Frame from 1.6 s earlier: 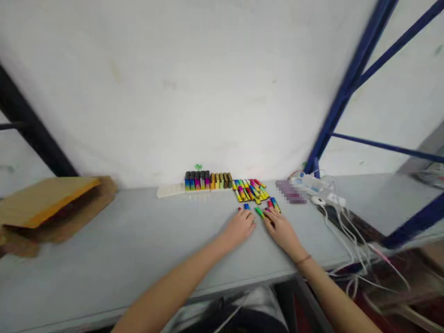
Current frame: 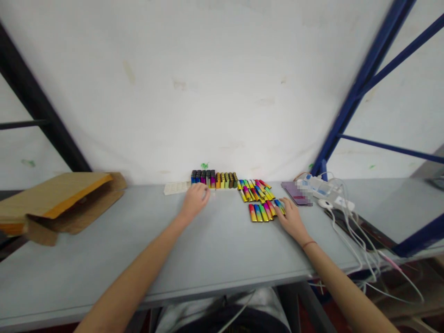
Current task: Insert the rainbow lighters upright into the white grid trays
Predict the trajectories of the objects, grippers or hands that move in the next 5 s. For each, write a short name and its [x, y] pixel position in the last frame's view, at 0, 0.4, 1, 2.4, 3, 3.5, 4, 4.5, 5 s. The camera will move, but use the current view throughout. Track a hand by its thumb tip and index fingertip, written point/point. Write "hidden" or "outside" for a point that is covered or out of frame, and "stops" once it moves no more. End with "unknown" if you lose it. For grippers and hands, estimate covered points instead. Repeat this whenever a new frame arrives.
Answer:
white grid tray: [208, 190] [204, 189] [202, 201] [216, 231] [224, 237] [223, 236] [226, 239] stops
white grid tray: [177, 188] [177, 188] [177, 188] [204, 187] stops
bunch of black-topped rainbow lighters: [203, 178] [204, 179] [203, 188] [216, 217] [224, 221] [224, 221] [227, 223] stops
left hand: [208, 193]/[210, 193] [196, 186]/[196, 175] [200, 197]/[200, 192] [200, 194]/[205, 190] [209, 211]/[216, 211] [211, 212]/[216, 210] [215, 211]/[220, 211] [227, 182]/[225, 184] unknown
right hand: [275, 207]/[276, 200] [248, 204]/[245, 196] [213, 197]/[207, 183] [223, 227]/[219, 218] [234, 231]/[229, 221] [234, 231]/[229, 221] [237, 233]/[232, 224] [244, 220]/[242, 208] [236, 208]/[236, 207]

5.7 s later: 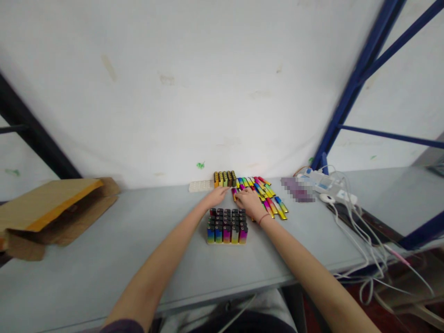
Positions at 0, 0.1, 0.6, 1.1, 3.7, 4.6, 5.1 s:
white grid tray: [227, 242] [227, 242] [229, 239] [247, 241] [265, 198] [269, 201] [274, 205]
bunch of black-topped rainbow lighters: [227, 226] [227, 226] [229, 226] [249, 224] [258, 195] stops
left hand: [228, 191]/[232, 189] [226, 191]/[229, 188] [228, 248]/[217, 203] [252, 238]/[239, 204] [234, 202]/[235, 197] stops
right hand: [236, 200]/[237, 202] [236, 200]/[236, 201] [232, 240]/[236, 210] [248, 244]/[252, 213] [261, 178]/[264, 183] [270, 190]/[271, 195] [275, 192]/[276, 201]

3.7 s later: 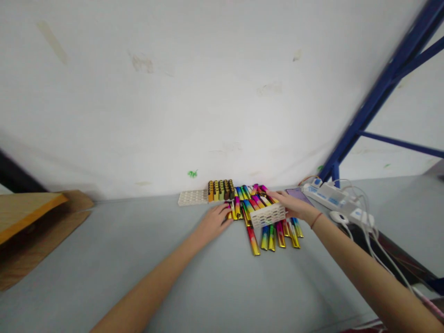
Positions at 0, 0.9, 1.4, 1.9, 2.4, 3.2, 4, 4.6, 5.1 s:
white grid tray: [268, 216] [274, 223] [279, 228] [269, 224] [257, 218] [164, 200] [162, 203] stops
left hand: [232, 218]/[234, 211] [231, 219]/[233, 211] [231, 218]/[232, 210] [230, 219]/[232, 209] [219, 211]/[228, 215] [154, 204]/[154, 202] [192, 223]/[194, 214] [191, 231]/[193, 218] [191, 231]/[193, 218]
right hand: [265, 193]/[267, 196] [276, 211]/[276, 214] [282, 215]/[281, 222] unknown

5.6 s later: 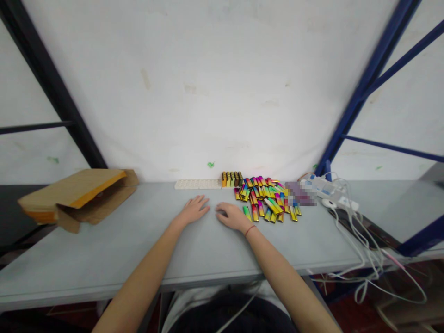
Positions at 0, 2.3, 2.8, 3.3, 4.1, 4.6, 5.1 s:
white grid tray: [187, 185] [222, 210] [221, 211] [221, 213] [210, 216] [220, 215] [209, 211]
green and gold lighter: [247, 213] hidden hidden [245, 195] [208, 207] [211, 203] [197, 201]
left hand: [209, 208]/[208, 200] [212, 222]/[212, 204] [212, 223]/[212, 205] [212, 228]/[211, 208] [214, 230]/[213, 206] [214, 230]/[213, 205] [204, 224]/[202, 203]

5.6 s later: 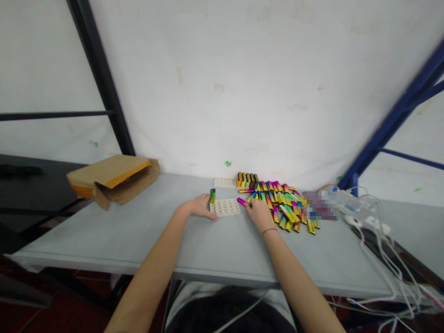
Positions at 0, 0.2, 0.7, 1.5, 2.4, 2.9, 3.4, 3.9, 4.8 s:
white grid tray: [225, 207] [225, 208] [216, 202] [209, 199] stops
magenta and gold lighter: [243, 202] [242, 203] [241, 204] [224, 192] [234, 204] [233, 204] [232, 203] stops
green and gold lighter: [212, 196] [213, 197] [204, 191] stops
left hand: [216, 220]/[215, 199] [215, 219]/[215, 199] [209, 200]/[201, 186] [227, 191]/[227, 195] [239, 203]/[236, 211] [240, 202]/[235, 210] [238, 200]/[234, 208] [238, 201]/[236, 206] [235, 197]/[230, 192]
right hand: [248, 204]/[249, 208] [247, 205]/[247, 209] [244, 209]/[242, 209] [235, 199]/[235, 204] [240, 193]/[238, 190] [239, 194]/[236, 193] [238, 195]/[236, 193] [237, 198]/[235, 196] [236, 205]/[235, 205]

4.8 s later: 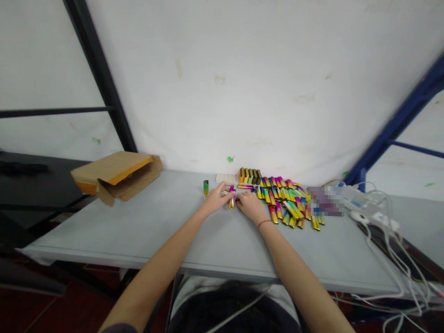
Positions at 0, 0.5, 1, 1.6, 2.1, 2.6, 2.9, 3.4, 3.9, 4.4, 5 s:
small black lighter cap: hidden hidden hidden hidden hidden hidden hidden [237, 220] [243, 201] [249, 185] [242, 194]
left hand: [237, 193]/[233, 188] [240, 199]/[237, 194] [237, 197]/[238, 190] [237, 197]/[238, 190] [237, 199]/[241, 191] [236, 200]/[239, 191] [236, 200]/[239, 194] [241, 199]/[239, 192] [240, 198]/[237, 192] [238, 196]/[235, 192] [240, 203]/[238, 198]
right hand: [239, 201]/[237, 201] [239, 191]/[239, 189] [239, 191]/[237, 191] [239, 192]/[239, 190] [240, 193]/[236, 192] [238, 196]/[236, 195] [238, 195]/[235, 195] [241, 191]/[239, 191] [224, 241]/[226, 236] [249, 185]/[246, 184] [242, 196]/[242, 194]

